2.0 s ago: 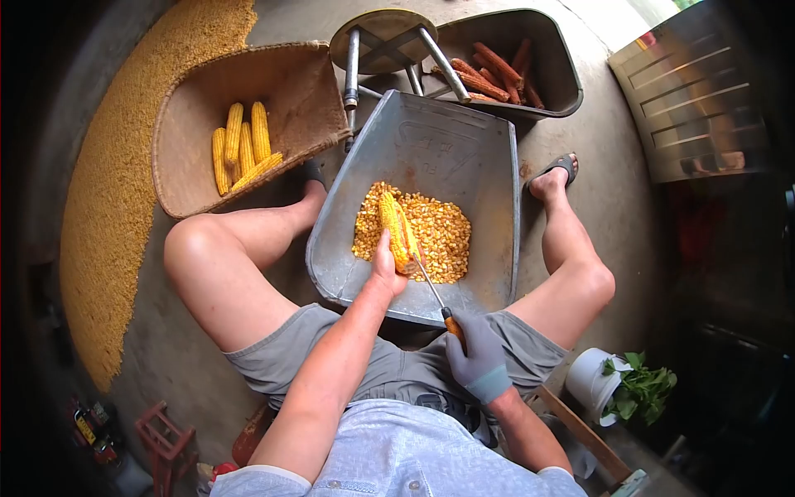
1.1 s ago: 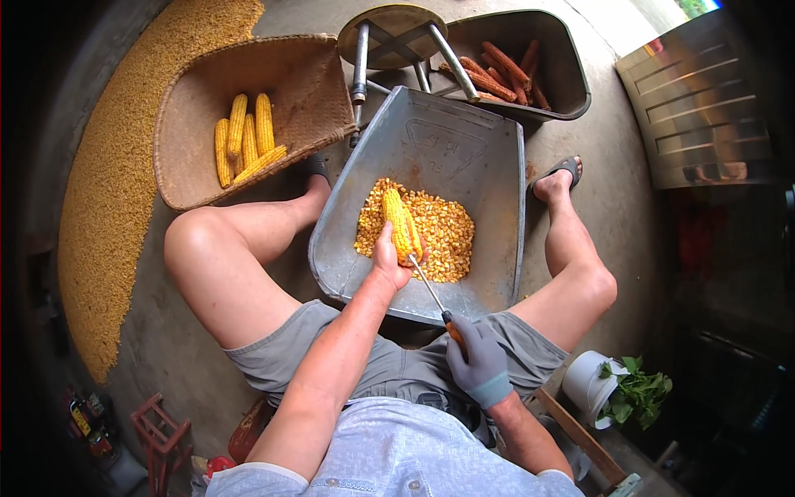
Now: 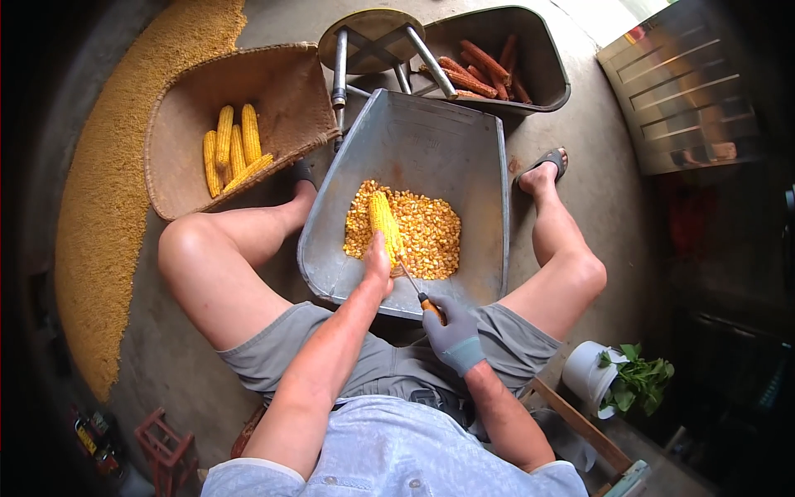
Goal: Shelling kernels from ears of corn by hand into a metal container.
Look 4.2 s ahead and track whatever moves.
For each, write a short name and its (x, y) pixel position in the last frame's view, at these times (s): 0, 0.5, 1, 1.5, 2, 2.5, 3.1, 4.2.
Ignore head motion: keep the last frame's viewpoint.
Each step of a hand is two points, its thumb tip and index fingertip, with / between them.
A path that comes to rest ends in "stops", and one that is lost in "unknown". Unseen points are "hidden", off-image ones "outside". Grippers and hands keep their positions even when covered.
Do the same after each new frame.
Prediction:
orange-handled screwdriver: (421, 296) (407, 270) (399, 245) (411, 250) (397, 249) (398, 229) (389, 212) (393, 221)
right hand: (429, 310)/(431, 296) (407, 293)/(412, 278) (401, 256)/(407, 248) (422, 273)/(426, 260) (401, 269)/(406, 256) (407, 243)/(410, 239) (390, 226)/(395, 220) (396, 232)/(401, 228)

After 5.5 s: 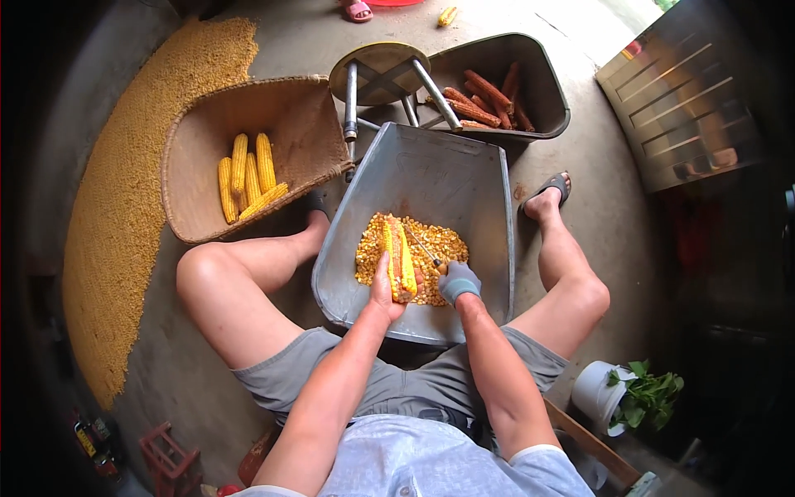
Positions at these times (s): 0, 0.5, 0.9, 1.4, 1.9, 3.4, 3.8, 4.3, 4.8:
partly shelled ear of corn: (399, 258) (427, 260) (459, 245) (436, 283) (408, 3) (451, 14) stops
full yellow ear of corn: (263, 201) (263, 201) (263, 201) (263, 201) (263, 201) (230, 173) (273, 159) (418, 271) (402, 249)
left hand: (382, 252)/(410, 258) (411, 259)/(437, 275) (432, 286)/(442, 285) (432, 330)/(428, 307) (411, 319)/(411, 289) (216, 177)/(231, 185) (248, 166)/(279, 173) (401, 283)/(417, 284) (393, 264)/(400, 258)
right hand: (442, 271)/(449, 265) (434, 247)/(423, 249) (466, 235)/(451, 231) (444, 310)/(463, 290) (483, 60)/(466, 55) (450, 292)/(465, 279) (439, 269)/(453, 260) (459, 217)/(461, 217) (426, 267)/(429, 275)

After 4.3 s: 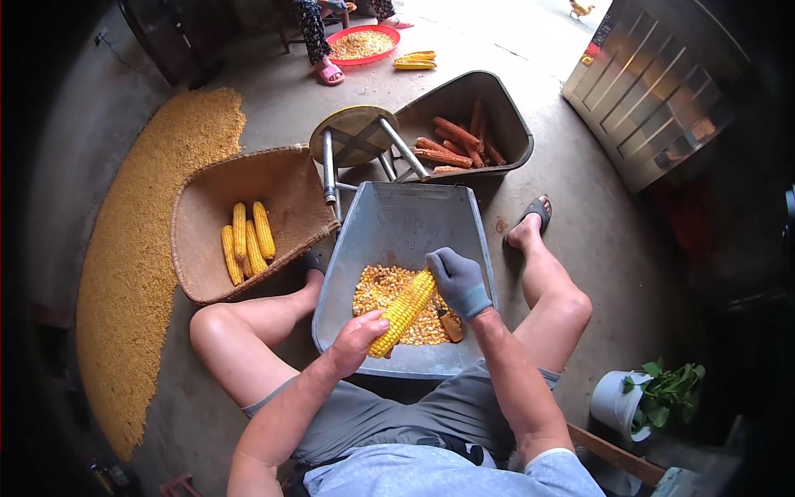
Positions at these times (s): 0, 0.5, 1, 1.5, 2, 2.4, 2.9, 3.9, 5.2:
full yellow ear of corn: (402, 313) (387, 295) (392, 298) (391, 295) (401, 296) (405, 300) (409, 300) (408, 325) (410, 322)
tuft of brown corn silk: hidden hidden hidden hidden hidden hidden hidden (477, 140) (509, 160)
left hand: (383, 324)/(400, 324) (378, 309)/(386, 303) (370, 311)/(391, 305) (386, 317)/(385, 297) (402, 332)/(382, 296) (400, 332)/(379, 293) (397, 336)/(386, 301) (404, 336)/(408, 335) (405, 335)/(406, 332)
right hand: (430, 259)/(433, 259) (407, 308)/(412, 315) (432, 270)/(424, 270) (403, 329)/(404, 339) (413, 292)/(422, 297) (396, 342)/(403, 345) (403, 310)/(415, 312) (492, 146)/(482, 138) (517, 151)/(515, 144)

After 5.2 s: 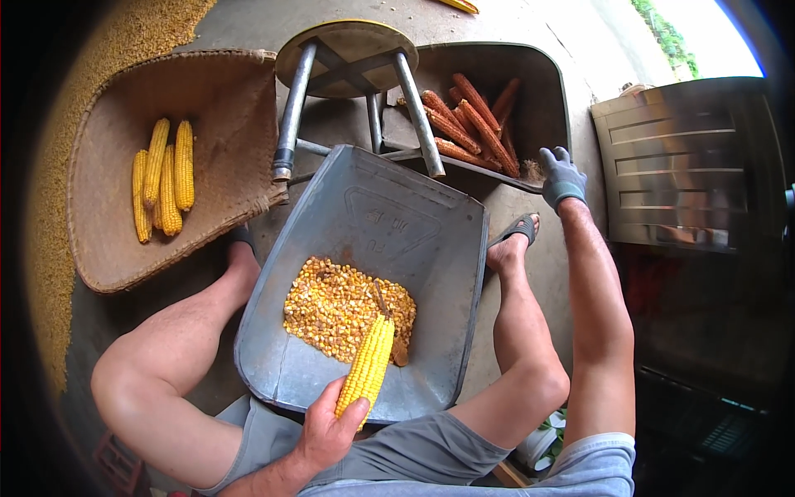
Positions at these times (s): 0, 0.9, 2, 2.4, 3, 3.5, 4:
orange-handled screwdriver: (393, 327) (387, 313) (385, 410) (388, 414) (375, 417) (375, 418) (370, 409)
full yellow ear of corn: (366, 370) (352, 334) (343, 312) (344, 316) (343, 315) stops
left hand: (365, 405)/(361, 385) (342, 340)/(363, 342) (329, 309)/(351, 316) (337, 309)/(350, 311) (329, 304)/(353, 312) stops
right hand: (549, 173)/(550, 163) (394, 333)/(397, 323) (397, 432)/(405, 413) (400, 437)/(409, 422) (383, 443)/(386, 419) (383, 444)/(384, 421) (377, 436)/(378, 410)

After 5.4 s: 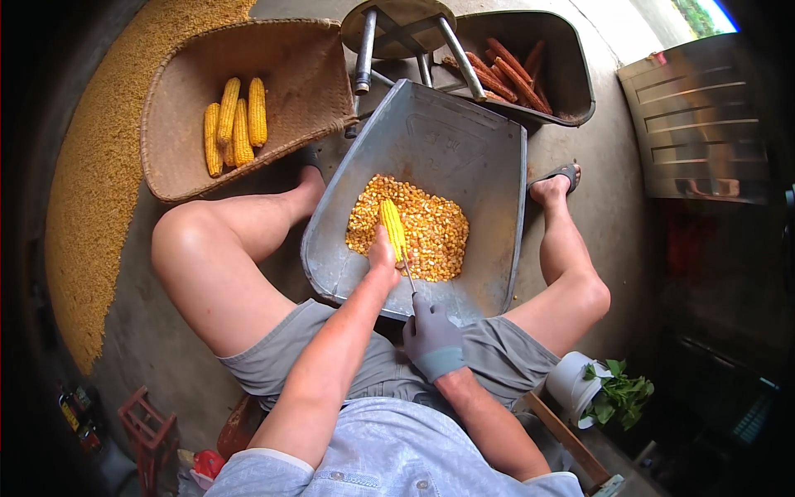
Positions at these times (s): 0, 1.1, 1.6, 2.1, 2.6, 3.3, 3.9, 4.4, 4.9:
orange-handled screwdriver: (414, 291) (404, 252) (405, 239) (415, 246) (408, 244) (425, 287) (422, 307) (419, 307) (407, 286)
right hand: (413, 325)/(417, 302) (409, 274)/(413, 263) (398, 258)/(405, 252) (422, 258)/(424, 249) (405, 259)/(409, 250) (433, 308)/(434, 289) (426, 337)/(429, 312) (423, 338)/(426, 313) (411, 315)/(412, 294)

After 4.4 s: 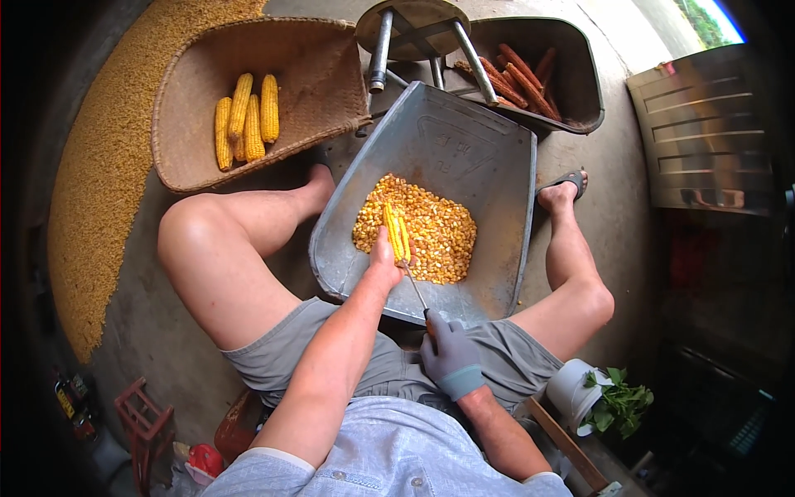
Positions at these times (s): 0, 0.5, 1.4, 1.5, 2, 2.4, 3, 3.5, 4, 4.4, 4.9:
orange-handled screwdriver: (425, 307) (413, 286) (418, 280) (416, 279) (428, 263) (417, 266) (408, 263) (403, 248) (403, 233) (408, 239) (438, 225)
full yellow ear of corn: (396, 234) (394, 231) (394, 235) (394, 235) (413, 236) (398, 234) (395, 235) (394, 234) (391, 232) (393, 235) (408, 231)
left hand: (380, 227)/(408, 232) (378, 226)/(404, 233) (380, 229)/(403, 233) (380, 229)/(404, 234) (399, 225)/(417, 234) (383, 229)/(403, 234) (382, 228)/(401, 235) (379, 226)/(393, 235) (377, 228)/(396, 233) (379, 227)/(394, 234) (396, 226)/(408, 231)
right hand: (428, 339)/(432, 314) (416, 316)/(418, 294) (422, 306)/(424, 289) (422, 306)/(423, 289) (422, 285)/(427, 270) (419, 291)/(423, 274) (409, 283)/(415, 269) (406, 267)/(410, 257) (408, 252)/(411, 244) (410, 255)/(413, 245) (438, 231)/(445, 217)

